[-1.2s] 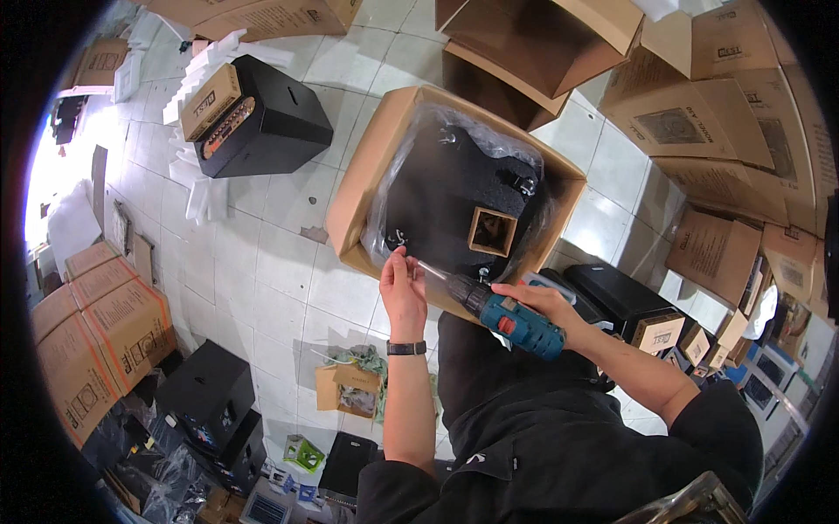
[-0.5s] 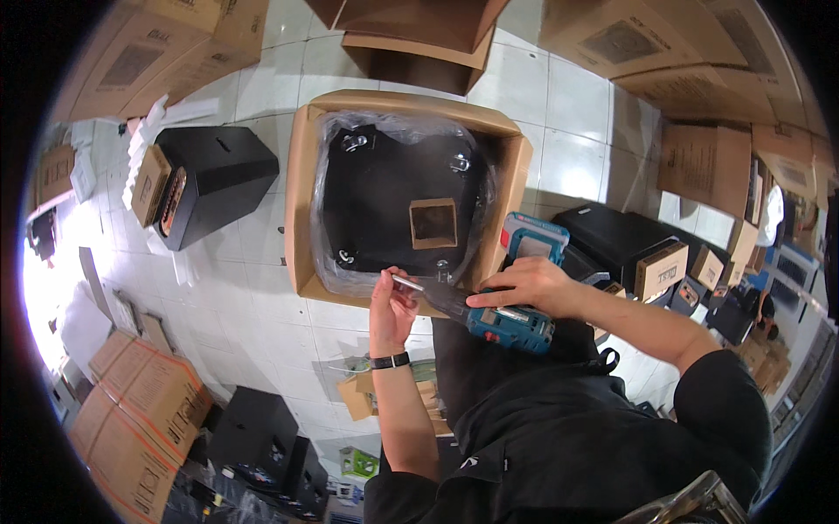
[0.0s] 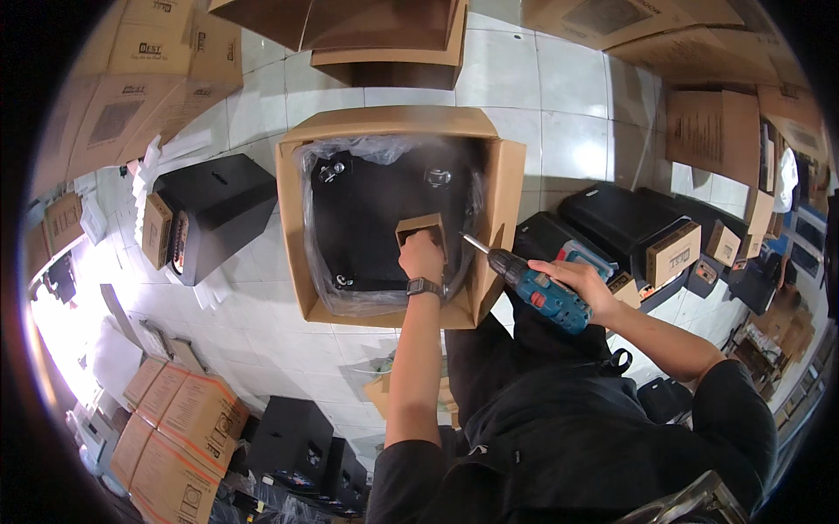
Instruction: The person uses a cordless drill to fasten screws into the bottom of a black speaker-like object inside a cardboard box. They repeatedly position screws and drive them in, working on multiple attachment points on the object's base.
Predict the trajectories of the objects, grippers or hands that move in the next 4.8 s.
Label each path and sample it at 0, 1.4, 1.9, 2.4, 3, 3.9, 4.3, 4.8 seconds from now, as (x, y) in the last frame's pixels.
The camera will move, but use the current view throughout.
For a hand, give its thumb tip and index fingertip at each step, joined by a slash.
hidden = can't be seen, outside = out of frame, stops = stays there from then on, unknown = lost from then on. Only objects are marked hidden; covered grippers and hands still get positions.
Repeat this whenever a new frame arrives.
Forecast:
teal cordless drill: (544, 295) (525, 296) (524, 290) (517, 307) (490, 334) (432, 289) (403, 314) (395, 310)
small screw: hidden hidden hidden (420, 259) (408, 300) (374, 293) (386, 262) (388, 258)
left hand: (436, 245)/(429, 238) (441, 231)/(434, 226) (428, 240)/(419, 232) (418, 262)/(414, 252) (409, 305)/(409, 296) (361, 295)/(364, 287) (377, 263)/(384, 251) (381, 259)/(386, 248)
right hand: (547, 301)/(529, 261) (526, 306)/(511, 265) (526, 300)/(511, 258) (514, 321)/(490, 275) (500, 346)/(456, 309) (440, 325)/(404, 275) (414, 331)/(380, 290) (409, 325)/(372, 287)

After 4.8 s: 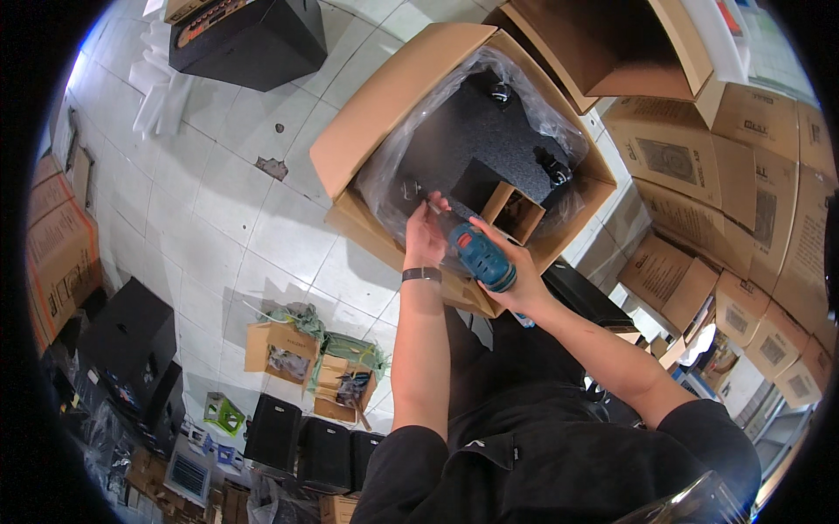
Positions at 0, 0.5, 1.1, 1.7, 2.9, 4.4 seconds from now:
teal cordless drill: (480, 255) (460, 240) (465, 218) (473, 208) (475, 195) (476, 190)
left hand: (422, 200)/(435, 193) (418, 197)/(432, 190) (384, 228)/(342, 225) (399, 225)/(352, 214) (400, 223)/(354, 212) (402, 236)/(369, 222)
right hand: (477, 280)/(474, 218) (462, 264)/(456, 205) (456, 244)/(451, 192) (468, 241)/(457, 192) (469, 232)/(469, 205) (489, 204)/(441, 182)

